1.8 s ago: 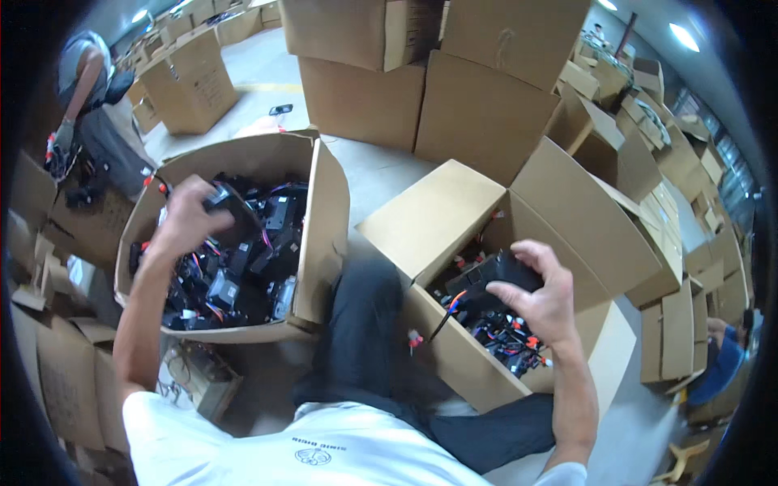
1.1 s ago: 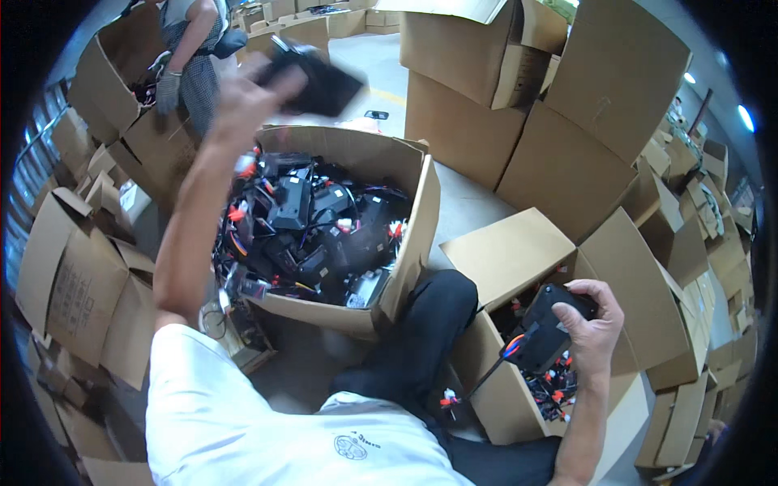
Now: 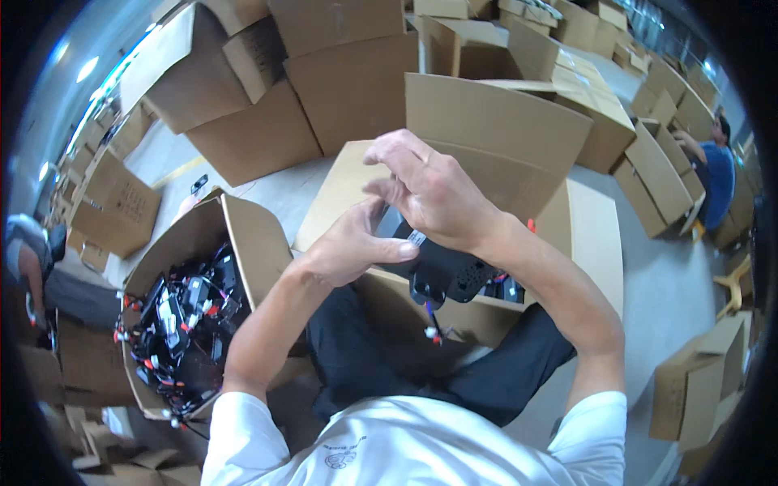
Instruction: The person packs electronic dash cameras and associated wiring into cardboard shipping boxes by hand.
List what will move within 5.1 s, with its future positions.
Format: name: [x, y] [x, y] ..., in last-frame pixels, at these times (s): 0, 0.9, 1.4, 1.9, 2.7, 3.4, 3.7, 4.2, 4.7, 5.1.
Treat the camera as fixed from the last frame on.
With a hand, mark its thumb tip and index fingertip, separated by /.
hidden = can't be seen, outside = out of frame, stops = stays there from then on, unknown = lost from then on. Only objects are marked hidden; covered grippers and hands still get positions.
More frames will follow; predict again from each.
black dash camera with cable: [452, 267] [512, 168] [503, 298] [504, 319] [483, 303] hidden hidden hidden hidden hidden
black dash camera with cable: [399, 231] [516, 194] [504, 306] [503, 324] [483, 311] hidden hidden hidden hidden hidden
black dash camera with cable: hidden hidden hidden hidden hidden [170, 323] [170, 323] [170, 323] [176, 283] [250, 321]
left hand: [395, 229]/[413, 216] [486, 178]/[490, 151] [445, 178]/[442, 158] [435, 187]/[433, 173] [435, 213]/[443, 184] [456, 220]/[453, 212] [422, 222]/[416, 210] [136, 324]/[134, 301] [145, 292]/[139, 276] [189, 298]/[187, 271]
right hand: [368, 191]/[373, 161] [554, 138]/[529, 143] [513, 288]/[512, 288] [500, 311]/[506, 300] [489, 291]/[502, 276] [368, 211]/[368, 206] [421, 259]/[417, 252] [475, 241]/[470, 236] [342, 249]/[320, 215] [238, 301]/[206, 297]

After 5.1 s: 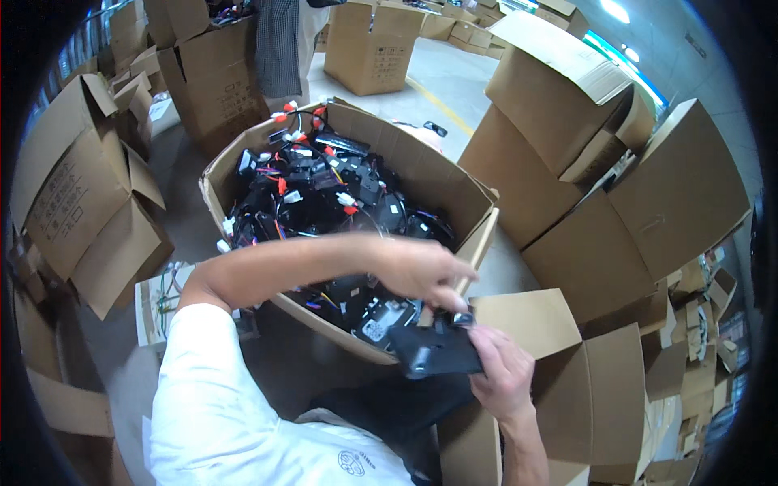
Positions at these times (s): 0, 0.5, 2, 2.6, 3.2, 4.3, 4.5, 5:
black dash camera with cable: [438, 349] [479, 382] [477, 463] [610, 435] [541, 437] [531, 453] stops
black dash camera with cable: hidden [370, 226] [521, 467] [592, 461] [542, 443] hidden hidden hidden
black dash camera with cable: hidden hidden hidden hidden hidden [287, 144] [405, 36] [595, 403]
black dash camera with cable: hidden hidden hidden hidden hidden hidden [412, 99] [573, 460]
left hand: [458, 293]/[475, 268] [376, 238]/[373, 214] [515, 445]/[515, 437] [605, 463]/[601, 452] [530, 452]/[527, 447] [292, 151]/[297, 138] [397, 58]/[398, 34] [609, 402]/[604, 394]
right hand: [485, 358]/[484, 331] [500, 399]/[511, 376] [520, 485]/[529, 482] outside/[561, 485] outside/[540, 480] [482, 444]/[489, 435] [503, 445]/[507, 435] [574, 477]/[587, 455]

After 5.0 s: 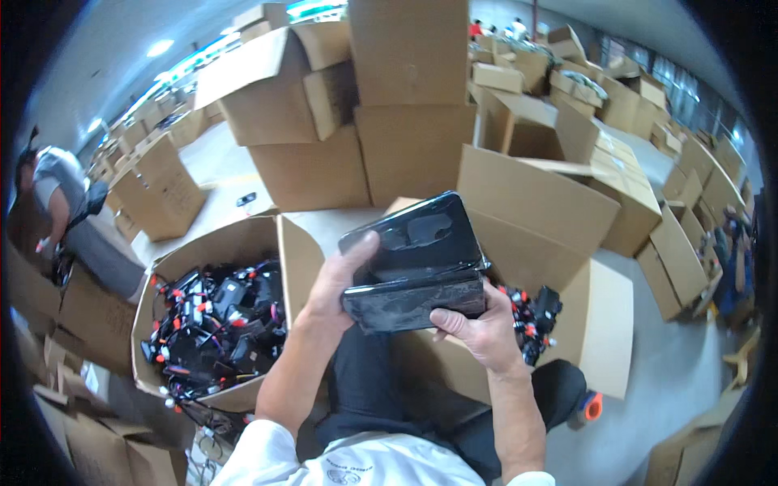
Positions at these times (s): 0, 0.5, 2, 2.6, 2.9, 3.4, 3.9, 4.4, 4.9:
black dash camera with cable: [413, 241] [505, 273] [508, 277] [523, 301] stops
black dash camera with cable: [413, 301] [526, 310] [513, 285] hidden hidden hidden hidden hidden hidden
black dash camera with cable: hidden hidden hidden hidden [200, 289] [209, 288] [153, 153] [253, 184] [351, 211]
black dash camera with cable: hidden hidden hidden hidden [219, 294] [219, 294] [141, 265] [393, 314] [477, 320]
left hand: [367, 233]/[386, 230] [449, 289]/[467, 289] [509, 294]/[503, 291] [293, 235]/[287, 227] [199, 294]/[195, 280] [198, 289]/[196, 282] [125, 139]/[140, 132] [237, 179]/[260, 169] [332, 198]/[350, 205]
right hand: [435, 313]/[440, 282] [468, 375]/[505, 319] [526, 328]/[530, 309] [492, 328]/[492, 323] [434, 334]/[438, 323] [408, 372]/[412, 358] [321, 314]/[339, 270] [423, 312]/[423, 284] [489, 327]/[500, 304]

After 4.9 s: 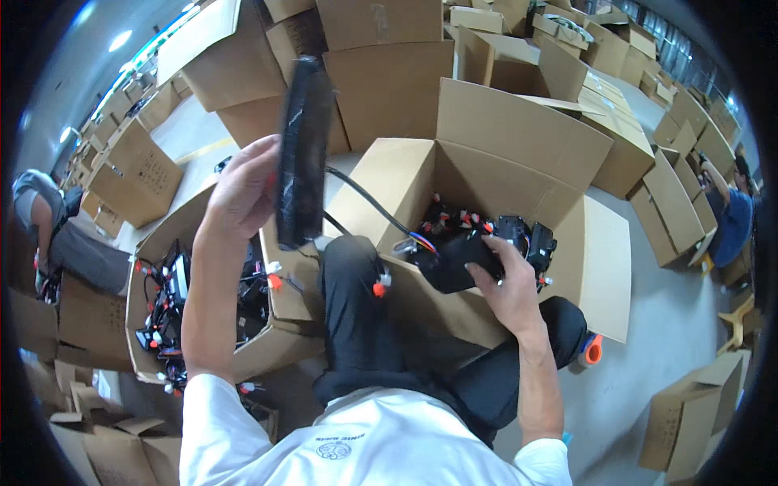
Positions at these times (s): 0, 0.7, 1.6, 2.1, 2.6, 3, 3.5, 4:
black dash camera with cable: [304, 152] [404, 344] [459, 274] [473, 224] [489, 220] [499, 240] hidden hidden
black dash camera with cable: [462, 261] [424, 380] [445, 308] [483, 219] [489, 207] [501, 229] hidden hidden
black dash camera with cable: hidden hidden hidden hidden hidden hidden [203, 248] [171, 260]
left hand: [280, 140]/[303, 146] [412, 337]/[418, 335] [394, 272]/[415, 283] [445, 245]/[442, 235] [487, 217]/[483, 219] [500, 234]/[496, 236] [492, 209]/[481, 211] [192, 284]/[166, 280]
right hand: [475, 270]/[486, 243] [404, 359]/[405, 315] [520, 286]/[502, 272] [510, 252]/[507, 240] [523, 256]/[526, 246] [505, 265]/[503, 254] [479, 267]/[475, 263] [453, 280]/[453, 275]

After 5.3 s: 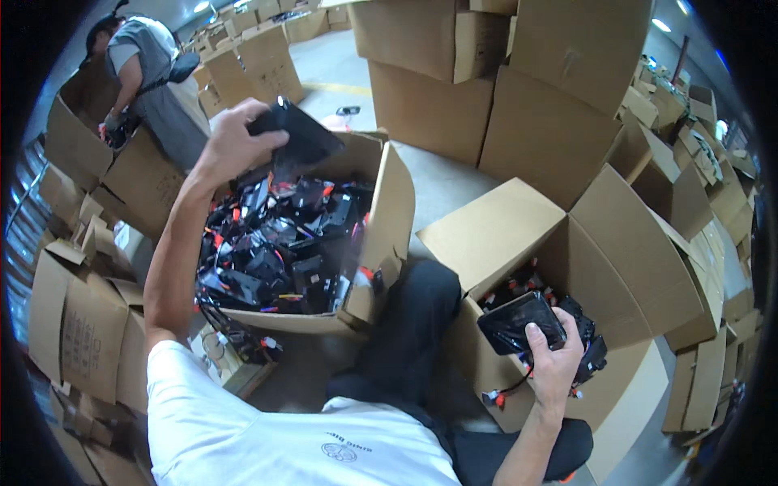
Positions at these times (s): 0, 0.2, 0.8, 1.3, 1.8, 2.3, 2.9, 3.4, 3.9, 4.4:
black dash camera with cable: [520, 323] [562, 324] [667, 361] [665, 330] [575, 296] [563, 315] [551, 301] [559, 317] hidden hidden
black dash camera with cable: [295, 136] [312, 16] [614, 357] [664, 282] [571, 288] [561, 310] [548, 296] [559, 312] hidden hidden
left hand: [276, 139]/[274, 121] [271, 29]/[266, 17] [603, 323]/[598, 286] [649, 282]/[642, 275] [568, 288]/[563, 286] [566, 311]/[555, 308] [553, 294]/[537, 282] [567, 308]/[554, 303] [580, 289]/[570, 285] [300, 181]/[298, 171]
right hand: [534, 326]/[545, 314] [581, 321]/[594, 307] [642, 398]/[651, 379] [642, 334]/[629, 305] [572, 333]/[578, 320] [563, 342]/[583, 327] [562, 330]/[577, 310] [582, 358]/[602, 345] [609, 345]/[615, 320] [574, 373]/[581, 356]

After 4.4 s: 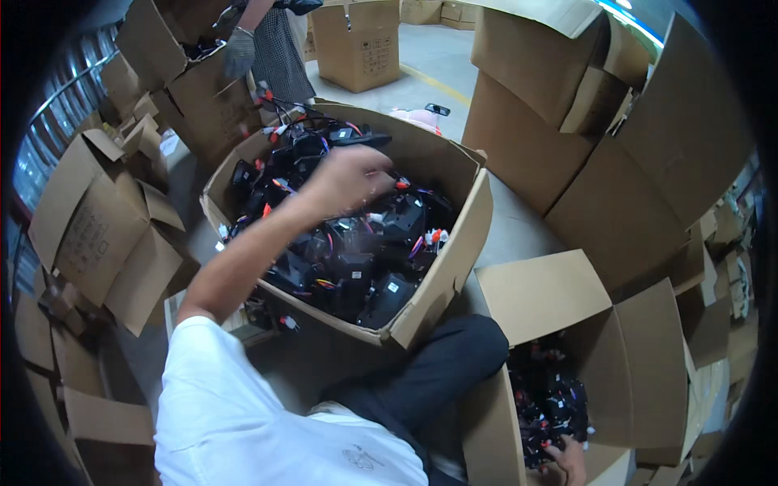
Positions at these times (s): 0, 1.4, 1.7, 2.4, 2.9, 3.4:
black dash camera with cable: hidden [525, 399] [534, 442] [583, 398] [486, 455] [617, 442]
black dash camera with cable: hidden hidden [373, 189] [523, 385] [461, 467] [622, 417]
left hand: [387, 181]/[386, 169] [365, 163]/[374, 163] [385, 185]/[391, 181] [525, 316]/[552, 295] [478, 449]/[492, 414] [617, 417]/[613, 391]
right hand: [552, 451]/[564, 438] [510, 428]/[526, 400] [523, 464]/[532, 443] [573, 467]/[573, 437] [496, 484]/[485, 466] [616, 472]/[608, 432]

